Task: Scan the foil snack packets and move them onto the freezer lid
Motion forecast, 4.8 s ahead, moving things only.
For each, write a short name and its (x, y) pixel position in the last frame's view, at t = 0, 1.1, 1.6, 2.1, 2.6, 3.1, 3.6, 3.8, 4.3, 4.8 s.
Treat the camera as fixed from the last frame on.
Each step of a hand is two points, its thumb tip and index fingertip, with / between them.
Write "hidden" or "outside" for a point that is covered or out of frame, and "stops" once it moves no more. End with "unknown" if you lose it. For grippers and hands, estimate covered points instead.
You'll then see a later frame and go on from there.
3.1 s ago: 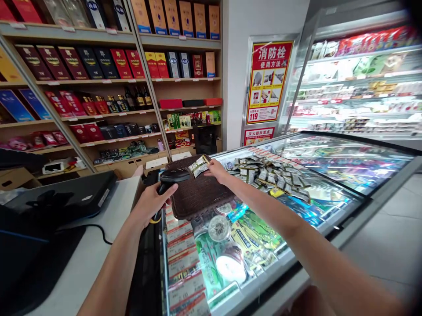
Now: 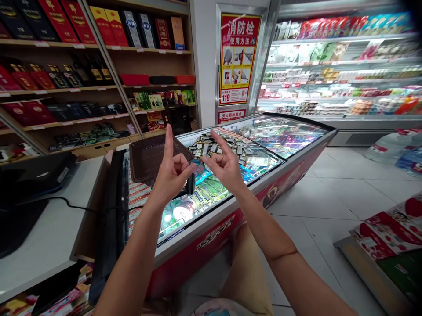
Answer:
left hand: (201, 164)/(178, 131) (197, 175)/(183, 141) (194, 176)/(176, 147) (171, 175)/(172, 169) (182, 188)/(182, 182) (188, 198)/(185, 185) (158, 138)/(167, 158) (163, 129)/(169, 152) (166, 131)/(169, 151) (171, 138)/(175, 158)
right hand: (204, 159)/(208, 133) (205, 167)/(206, 141) (202, 168)/(207, 143) (193, 154)/(200, 149) (193, 154)/(196, 151) (194, 156)/(195, 152) (190, 127)/(186, 149) (193, 126)/(190, 145) (194, 128)/(192, 147) (191, 131)/(190, 149)

